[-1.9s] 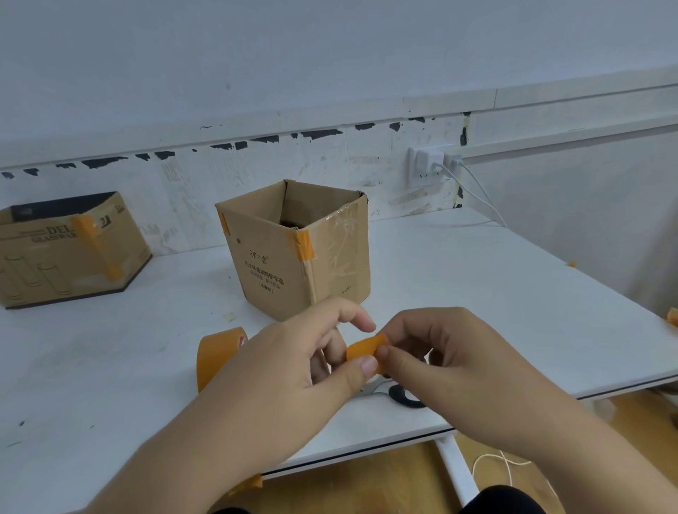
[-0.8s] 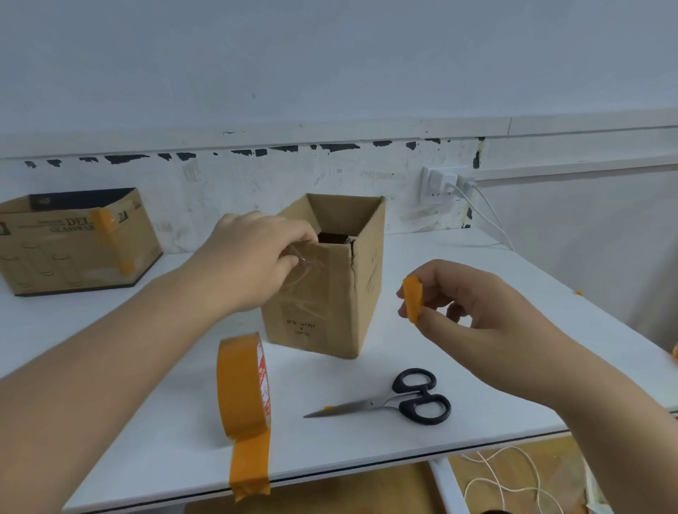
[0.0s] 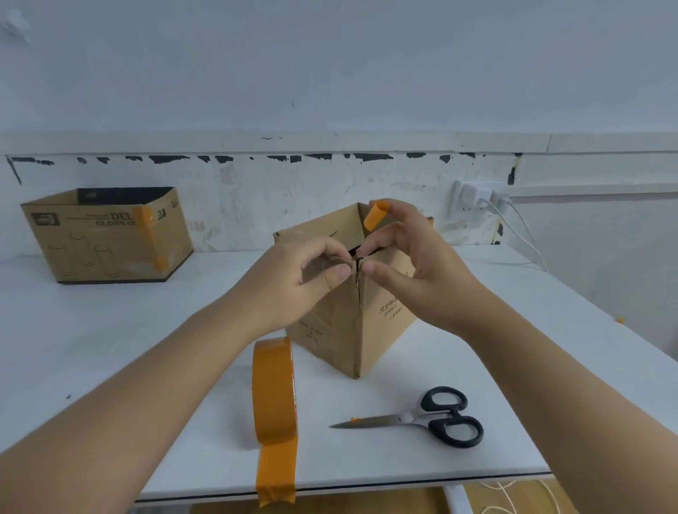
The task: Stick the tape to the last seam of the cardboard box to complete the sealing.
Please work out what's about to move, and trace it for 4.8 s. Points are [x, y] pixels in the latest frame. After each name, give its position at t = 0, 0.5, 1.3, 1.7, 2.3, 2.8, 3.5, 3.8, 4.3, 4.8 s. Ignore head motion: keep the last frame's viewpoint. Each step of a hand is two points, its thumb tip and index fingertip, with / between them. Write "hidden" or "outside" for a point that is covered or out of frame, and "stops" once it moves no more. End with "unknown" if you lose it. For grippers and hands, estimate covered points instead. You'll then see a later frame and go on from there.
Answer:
small piece of orange tape: [375, 216] [376, 224] [373, 230] [370, 234] [372, 239] [368, 240] [373, 244] [372, 246] [384, 247] [368, 245]
left hand: [351, 266]/[358, 260] [357, 267]/[357, 263] [353, 266]/[355, 249] [351, 267]/[356, 252] [350, 268]/[352, 260] [361, 277]/[352, 262] [365, 275]/[357, 260] [353, 271]/[356, 260] stops
right hand: [362, 265]/[369, 209] [364, 263]/[368, 218] [362, 260]/[364, 226] [363, 269]/[359, 232] [365, 267]/[362, 232] [362, 268]/[360, 240] [369, 262]/[362, 241] [367, 263]/[361, 244] [370, 267]/[369, 246] [361, 266]/[357, 244]

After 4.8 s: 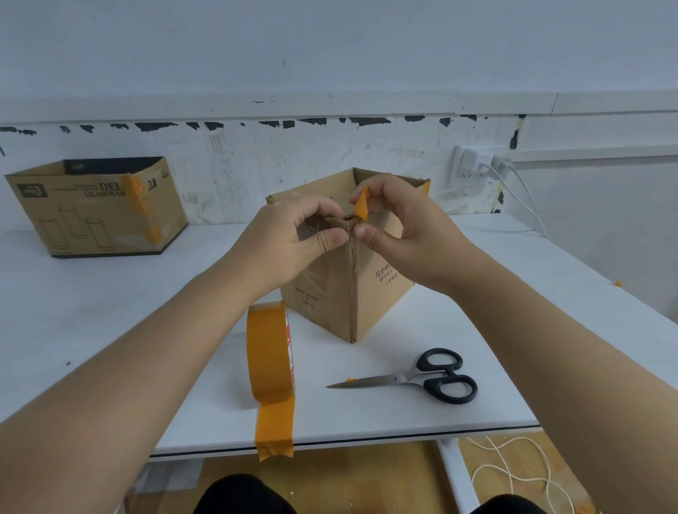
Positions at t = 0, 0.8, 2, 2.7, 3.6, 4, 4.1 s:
small piece of orange tape: [362, 205] [367, 204] [370, 211] [369, 215] [370, 186] [358, 199] [359, 209]
left hand: [348, 231]/[351, 214] [349, 230]/[352, 220] [348, 239]/[350, 224] [353, 253]/[349, 219] [353, 254]/[354, 216] [375, 213]/[359, 179] [369, 212]/[365, 201]
right hand: [355, 227]/[351, 204] [354, 222]/[357, 206] [353, 233]/[357, 213] [354, 257]/[359, 214] [377, 213]/[366, 191] [377, 201]/[358, 207] [379, 212]/[362, 221]

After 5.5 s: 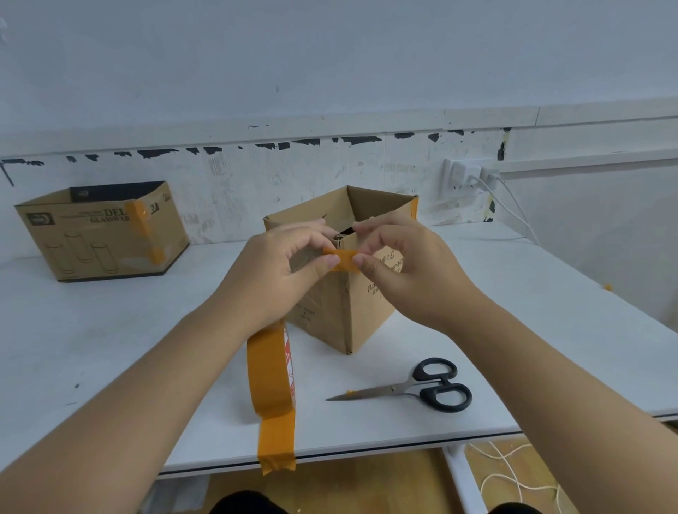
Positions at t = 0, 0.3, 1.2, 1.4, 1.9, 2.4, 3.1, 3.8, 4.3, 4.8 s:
left hand: [336, 258]/[341, 251] [335, 260]/[342, 253] [336, 254]/[336, 248] [337, 255]/[335, 249] [337, 255]/[312, 228] [334, 248]/[313, 224] [334, 244]/[335, 235] [336, 258]/[342, 229] [341, 265]/[343, 229] [340, 267]/[342, 233]
right hand: [355, 257]/[358, 265] [356, 256]/[360, 263] [353, 246]/[358, 252] [352, 249]/[359, 253] [352, 248]/[359, 255] [351, 247]/[358, 254] [347, 239]/[346, 237] [346, 258]/[346, 235] [347, 263]/[348, 233] [344, 269]/[349, 234]

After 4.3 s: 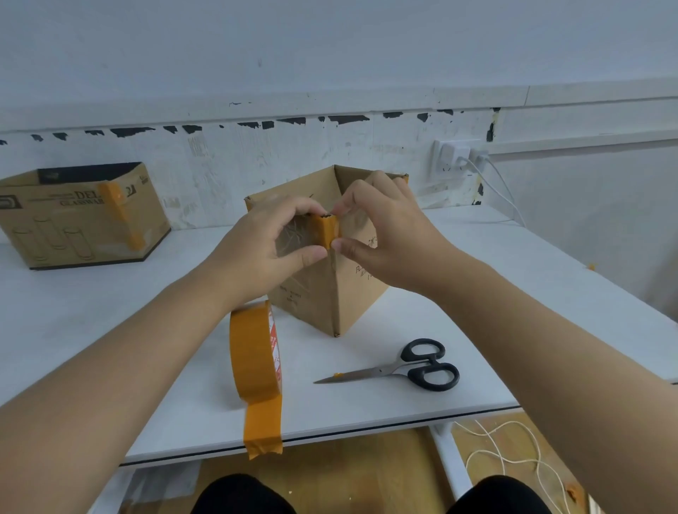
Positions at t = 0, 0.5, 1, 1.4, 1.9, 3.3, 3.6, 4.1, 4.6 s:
left hand: [327, 245]/[328, 208] [326, 248]/[328, 211] [324, 248]/[326, 211] [331, 245]/[327, 215] [331, 233]/[326, 218] [320, 235]/[322, 204] [321, 240]/[324, 206] [322, 243]/[325, 207] [314, 217]/[319, 203]
right hand: [333, 243]/[335, 212] [330, 249]/[335, 213] [336, 246]/[334, 214] [331, 242]/[333, 216] [329, 235]/[331, 215] [330, 240]/[331, 215] [330, 250]/[332, 219] [329, 243]/[330, 214] [329, 223]/[327, 218]

